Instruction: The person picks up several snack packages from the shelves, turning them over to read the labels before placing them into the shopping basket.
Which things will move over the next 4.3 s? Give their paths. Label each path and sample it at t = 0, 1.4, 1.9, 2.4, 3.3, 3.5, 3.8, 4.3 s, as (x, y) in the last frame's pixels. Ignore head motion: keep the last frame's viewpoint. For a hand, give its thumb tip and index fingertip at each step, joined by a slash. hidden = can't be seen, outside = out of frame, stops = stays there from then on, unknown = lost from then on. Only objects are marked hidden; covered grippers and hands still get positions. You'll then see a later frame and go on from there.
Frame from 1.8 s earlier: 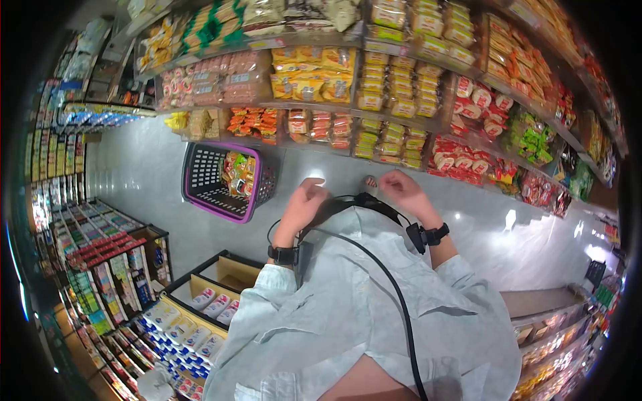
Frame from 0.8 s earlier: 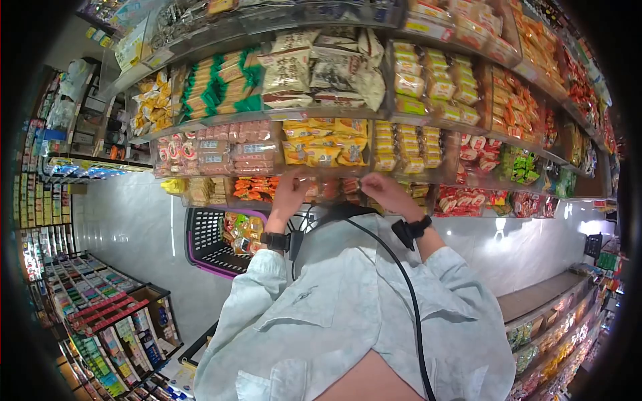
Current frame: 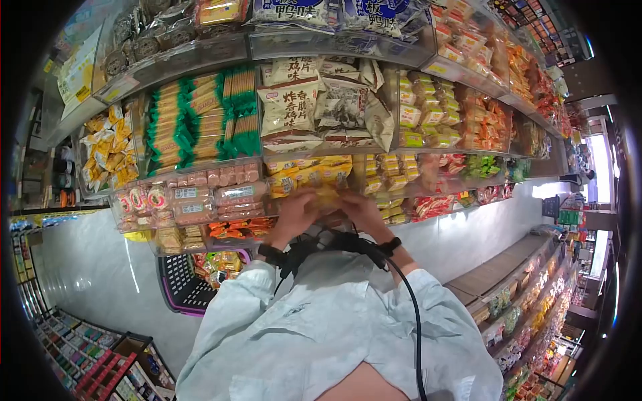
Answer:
yellow snack packet: (326, 197) (407, 294) (347, 340) (291, 376) (207, 341) (207, 341) (207, 341) hidden
left hand: (317, 210)/(316, 195) (412, 312)/(399, 306) (354, 365)/(340, 357) (292, 397)/(290, 391) (227, 371)/(221, 363) (226, 366)/(221, 357) (228, 370)/(223, 362) (248, 383)/(248, 375)
right hand: (345, 206)/(341, 202) (416, 309)/(411, 294) (361, 353)/(353, 340) (307, 391)/(298, 383) (222, 360)/(215, 352) (216, 348)/(212, 342) (216, 355)/(212, 349) (256, 399)/(249, 393)

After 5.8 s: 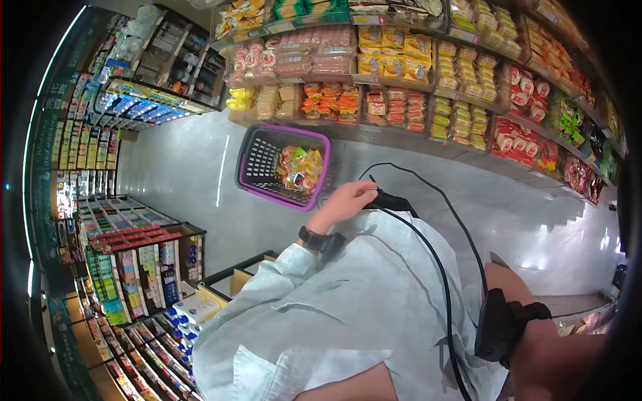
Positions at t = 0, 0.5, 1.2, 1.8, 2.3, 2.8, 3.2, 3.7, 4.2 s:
left hand: (375, 195)/(375, 188) (368, 190)/(370, 182) (273, 121)/(286, 85) unknown

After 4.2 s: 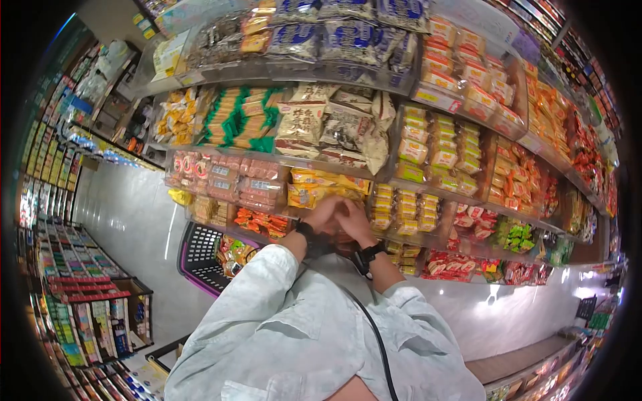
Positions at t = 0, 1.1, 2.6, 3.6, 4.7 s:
yellow snack packet: (343, 196) (292, 260) (297, 395) (177, 340) (159, 300)
left hand: (341, 199)/(345, 202) (254, 283)/(252, 260) outside/(287, 396) (165, 347)/(170, 338) (165, 318)/(163, 319)
right hand: (335, 213)/(340, 200) (295, 288)/(298, 273) outside/(297, 391) (183, 353)/(184, 346) (168, 311)/(164, 297)

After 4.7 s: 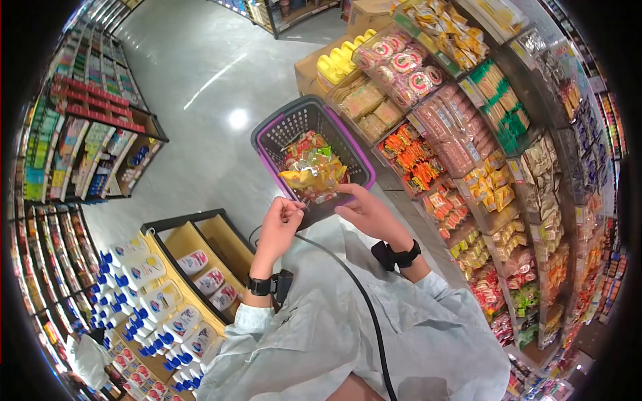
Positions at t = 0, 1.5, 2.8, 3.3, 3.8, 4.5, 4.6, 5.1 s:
yellow snack packet: (481, 194) (481, 194) (481, 194) (483, 199) (485, 204) (487, 250) (482, 256) (446, 297)
left hand: (299, 212)/(293, 212) (367, 294)/(375, 291) (485, 249)/(486, 244) (486, 191)/(491, 182) (484, 198)/(483, 193) (488, 254)/(486, 252) (483, 260)/(481, 258) (432, 298)/(433, 296)
right hand: (339, 210)/(338, 186) (402, 302)/(403, 291) (490, 287)/(489, 282) (496, 265)/(495, 261) (463, 320)/(459, 316) (444, 324)/(443, 323) (454, 319)/(452, 317) (462, 303)/(462, 291)

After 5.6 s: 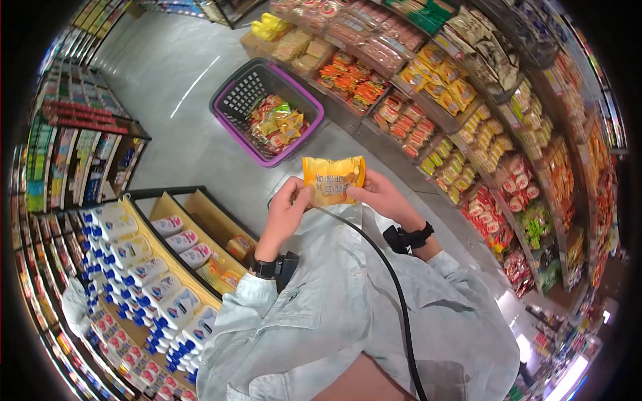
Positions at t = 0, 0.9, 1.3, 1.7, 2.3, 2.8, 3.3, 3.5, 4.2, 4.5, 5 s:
yellow snack packet: (334, 179) (358, 150) (329, 108) (256, 81) hidden hidden hidden hidden hidden hidden hidden
yellow snack packet: (414, 74) (414, 74) (414, 74) (414, 74) (414, 74) (414, 74) (414, 74) (414, 74) (418, 87) (451, 98) (449, 165)
left hand: (310, 189)/(308, 195) (367, 166)/(353, 165) (327, 117)/(320, 122) (254, 91)/(259, 102) (300, 104)/(297, 111) (352, 122)/(347, 122) (417, 125)/(414, 122) (432, 99)/(432, 91) (416, 86)/(422, 82) (447, 97)/(451, 88) (453, 168)/(448, 152)
right hand: (349, 191)/(340, 173) (375, 148)/(371, 159) (354, 114)/(347, 111) (287, 78)/(286, 70) (333, 95)/(330, 95) (401, 126)/(394, 124) (465, 174)/(460, 171) (484, 174)/(480, 171) (485, 177)/(480, 176) (485, 186)/(480, 183) (459, 175)/(451, 161)

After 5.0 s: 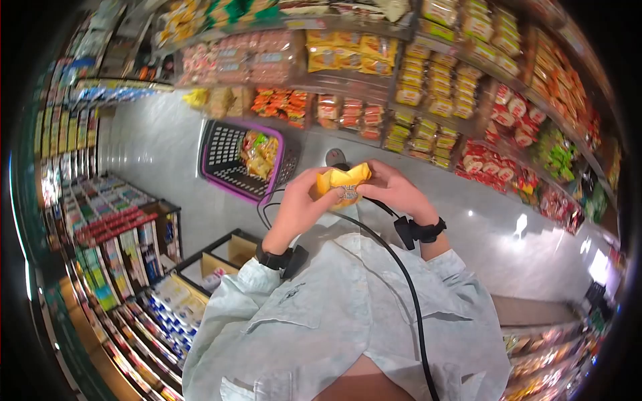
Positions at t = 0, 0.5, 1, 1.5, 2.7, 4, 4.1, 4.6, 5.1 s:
yellow snack packet: (343, 184) (300, 222) (243, 276) (219, 277) (182, 174) hidden hidden hidden hidden
left hand: (340, 192)/(333, 172) (289, 224)/(288, 212) (235, 279)/(236, 270) (218, 285)/(222, 279) (183, 206)/(186, 203) (189, 208)/(192, 205) (197, 213)/(201, 210) (260, 255)/(265, 248) (286, 251)/(291, 243)
right hand: (359, 190)/(353, 171) (318, 206)/(317, 204) (248, 266)/(251, 266) (207, 265)/(209, 263) (189, 179)/(190, 177) (207, 244)/(211, 236) (222, 252)/(226, 245) (315, 291)/(317, 284) (328, 287)/(330, 280)

